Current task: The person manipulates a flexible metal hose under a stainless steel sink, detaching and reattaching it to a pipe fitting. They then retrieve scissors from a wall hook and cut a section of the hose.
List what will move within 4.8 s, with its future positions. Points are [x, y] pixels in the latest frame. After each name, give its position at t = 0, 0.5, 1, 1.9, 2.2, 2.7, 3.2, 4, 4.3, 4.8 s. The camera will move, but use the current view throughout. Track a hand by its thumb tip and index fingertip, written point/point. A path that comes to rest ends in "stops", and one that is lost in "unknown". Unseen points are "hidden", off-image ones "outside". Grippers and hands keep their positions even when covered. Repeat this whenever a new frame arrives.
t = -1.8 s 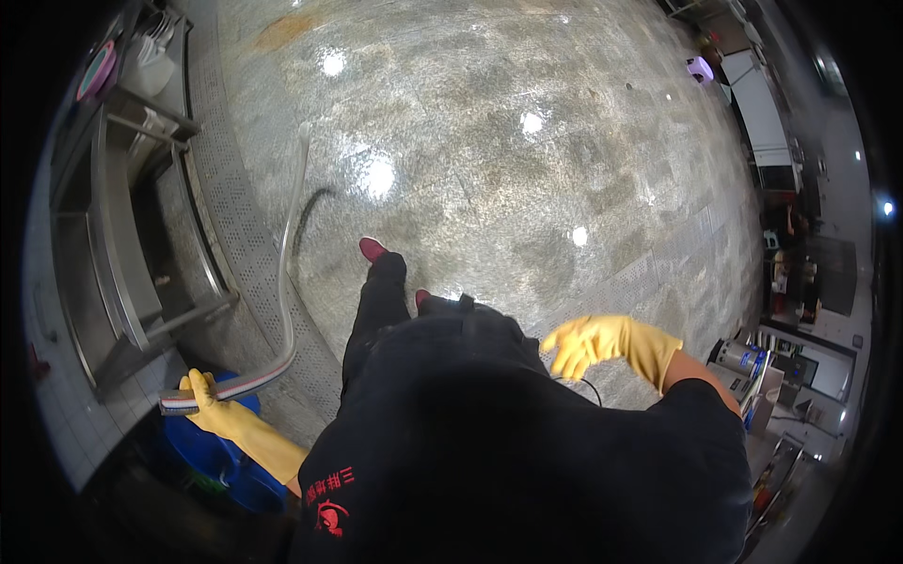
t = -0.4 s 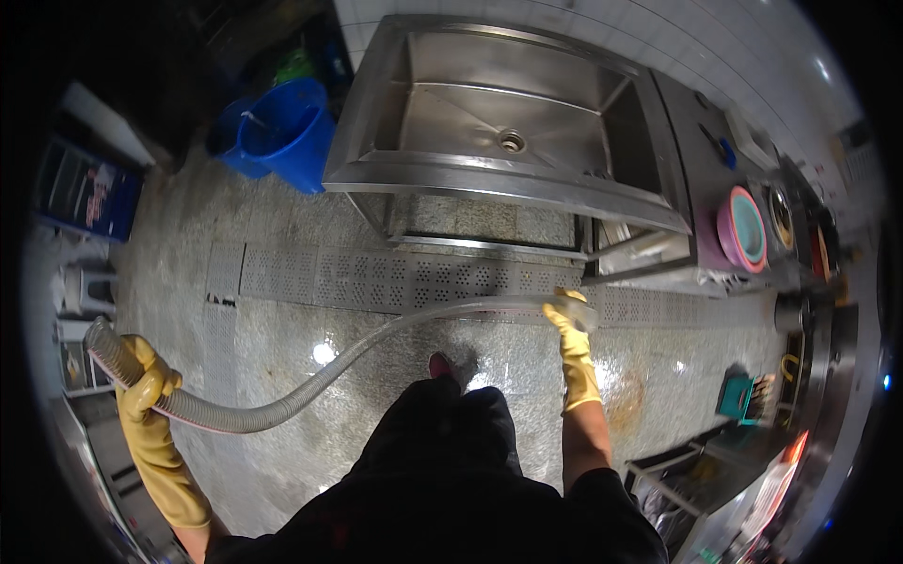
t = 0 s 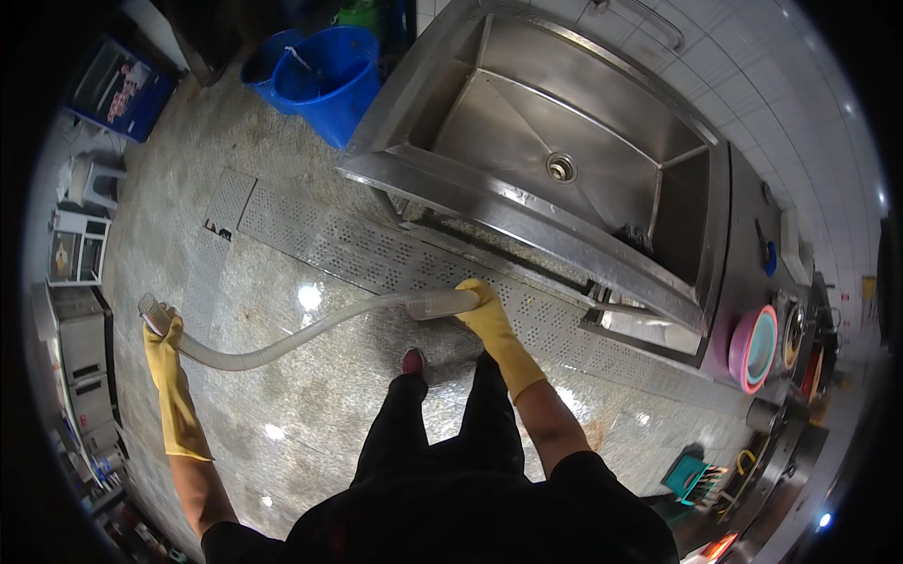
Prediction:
clear wire-reinforced hose: [308, 334] [338, 331] [366, 321] [392, 268] [389, 256] [389, 257] [394, 259] [406, 246] stops
left hand: [173, 316]/[163, 305] [421, 307]/[400, 277] [472, 268]/[454, 245] [452, 264]/[452, 253] [437, 256]/[439, 246] [439, 258]/[441, 248] [455, 259]/[448, 248] [471, 239]/[470, 226] stops
right hand: [449, 308]/[455, 298] [433, 299]/[433, 287] [473, 256]/[471, 251] [495, 181]/[488, 182] [502, 189]/[498, 188] [506, 199]/[506, 195] [504, 197]/[503, 192] [525, 193]/[525, 184] [522, 196]/[524, 189] [523, 201]/[525, 191]

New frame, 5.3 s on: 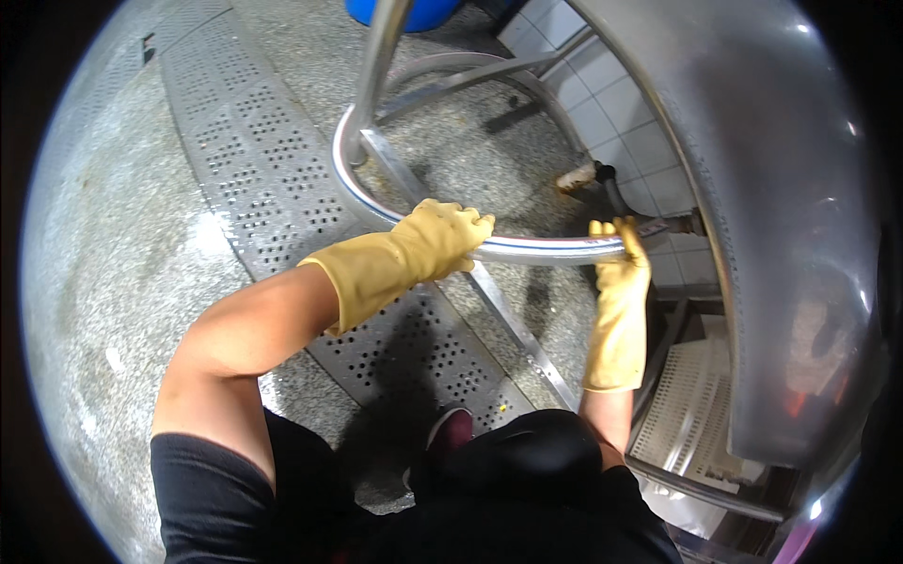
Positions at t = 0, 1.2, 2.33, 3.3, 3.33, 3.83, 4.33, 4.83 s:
clear wire-reinforced hose: [348, 180] [337, 172] [246, 198] [190, 183] [184, 177] [225, 210] [285, 255] [296, 261]
left hand: [469, 263]/[481, 228] [380, 230]/[387, 225] [334, 248]/[329, 238] [336, 225]/[331, 185] [319, 219]/[314, 179] [171, 236]/[158, 205] [194, 284]/[173, 270] [211, 285]/[193, 265]
right hand: [626, 228]/[628, 220] [646, 370]/[672, 341] [441, 386]/[425, 380] [576, 311]/[569, 311] [576, 308]/[570, 308] [559, 312]/[565, 294] [642, 239]/[648, 235] [642, 214]/[645, 216]

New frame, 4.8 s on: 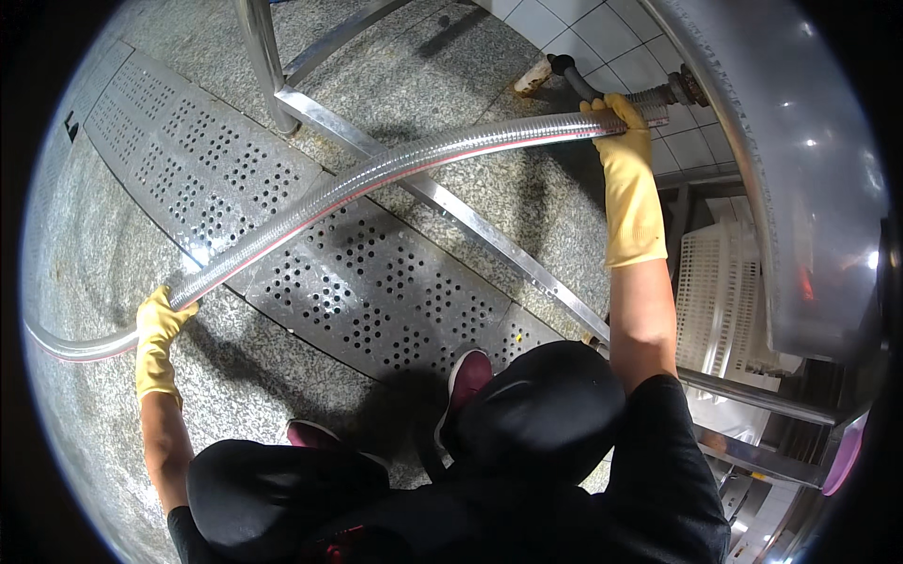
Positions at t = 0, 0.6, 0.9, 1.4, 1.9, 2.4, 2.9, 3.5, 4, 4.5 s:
clear wire-reinforced hose: [247, 251] [206, 287] [227, 283] [233, 284] [201, 252] [222, 239] [202, 224] stops
left hand: [193, 308]/[171, 297] [208, 301]/[181, 282] [221, 289]/[217, 276] [213, 255]/[209, 230] [466, 262]/[447, 182] [448, 234]/[436, 210] [436, 192]/[418, 170] stops
right hand: [613, 94]/[617, 96] [666, 114]/[666, 110] [685, 129]/[680, 124] [643, 120]/[637, 120] [597, 108]/[592, 108] [594, 126]/[567, 120] [611, 111]/[615, 115] [604, 91]/[602, 98] stops

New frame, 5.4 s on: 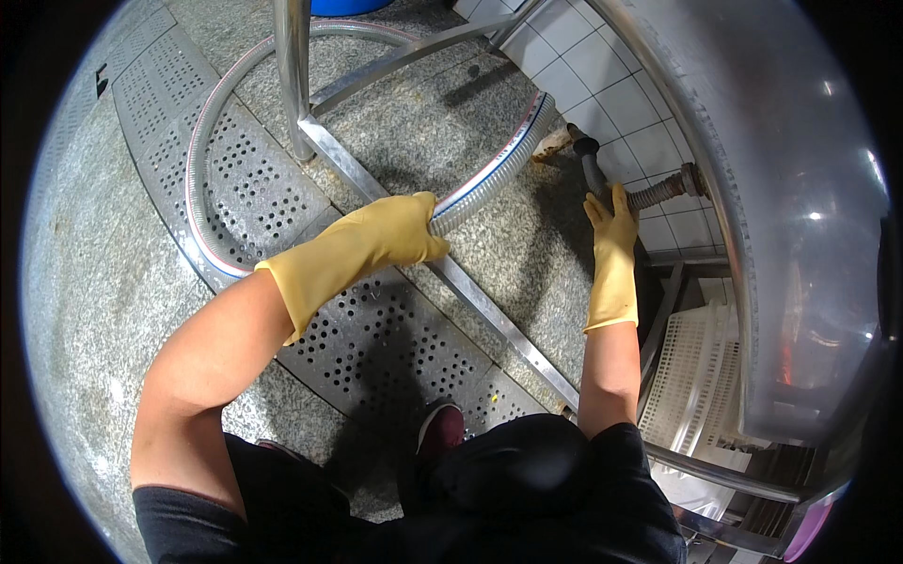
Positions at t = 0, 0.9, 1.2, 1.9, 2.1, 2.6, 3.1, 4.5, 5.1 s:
clear wire-reinforced hose: [202, 237] [198, 254] [216, 236] [474, 57] [459, 72] [554, 65] [286, 119] [359, 153] [327, 95]
grey corrugated drain hose with black cuff: [618, 200] [588, 194] stops
left hand: [442, 250]/[425, 225] [484, 257]/[459, 238] [489, 280]/[468, 236] [439, 86]/[461, 6] [425, 111]/[452, 24] [504, 76]/[494, 38] [548, 92]/[543, 49] [280, 225]/[287, 142] [297, 189]/[265, 145]
right hand: [620, 185]/[619, 187] [523, 204]/[511, 160] [538, 164]/[544, 149] [605, 116]/[616, 111] [592, 114]/[603, 109] [580, 113]/[590, 107] [603, 77]/[630, 60] [601, 75]/[623, 61] [581, 52]/[595, 42]

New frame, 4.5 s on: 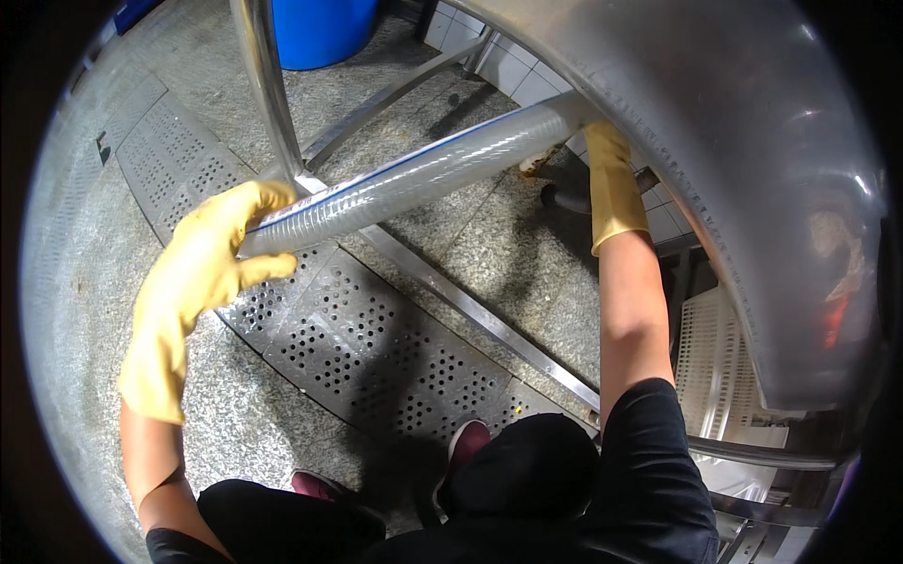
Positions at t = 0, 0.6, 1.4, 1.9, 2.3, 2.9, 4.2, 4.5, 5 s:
clear wire-reinforced hose: [353, 200] [318, 152] [272, 198] [245, 189] [235, 180] [374, 158] [323, 148] [315, 148] [314, 146]
grey corrugated drain hose with black cuff: [576, 203] [576, 203] [576, 203] [576, 203] [576, 203] [576, 203] [609, 203] [626, 219] [659, 223]
left hand: [292, 270]/[288, 200] [302, 239]/[271, 204] [285, 264]/[299, 256] [231, 145]/[274, 161] [216, 131]/[249, 133] [401, 192]/[385, 212] [538, 282]/[532, 259] [519, 292]/[512, 268] [519, 288]/[510, 267]
right hand: [565, 84]/[584, 64] [544, 65]/[557, 52] [517, 73]/[527, 62] [486, 395]/[486, 422] [491, 380]/[470, 371] [693, 231]/[696, 235] [565, 196]/[569, 191] [593, 207]/[589, 207] [645, 227]/[643, 223]

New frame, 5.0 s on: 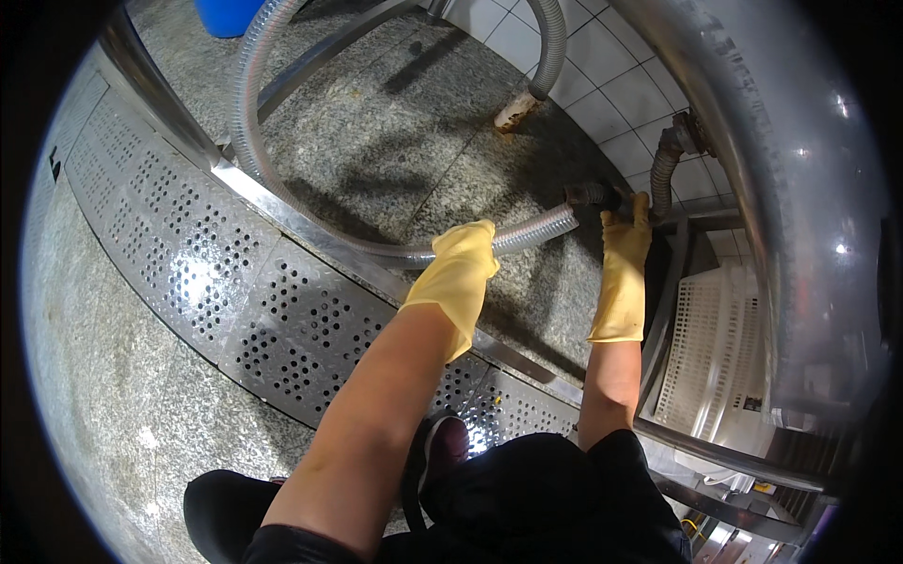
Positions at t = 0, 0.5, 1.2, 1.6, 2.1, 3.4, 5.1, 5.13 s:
grey corrugated drain hose with black cuff: [660, 195] [667, 203] [654, 222] [659, 239] [658, 244] [656, 245] [623, 202] [624, 199]
left hand: [495, 267]/[484, 241] [496, 271]/[482, 246] [486, 284]/[481, 257] [486, 286]/[490, 266] [488, 295]/[490, 267] [526, 288]/[536, 254] [507, 290]/[491, 276] [504, 289]/[492, 276]
right hand: [644, 198]/[641, 191] [657, 210]/[655, 202] [625, 228]/[619, 219] [637, 249]/[625, 240] [578, 259]/[579, 238] [622, 256]/[594, 255] [580, 195]/[582, 202] [580, 194]/[582, 200]

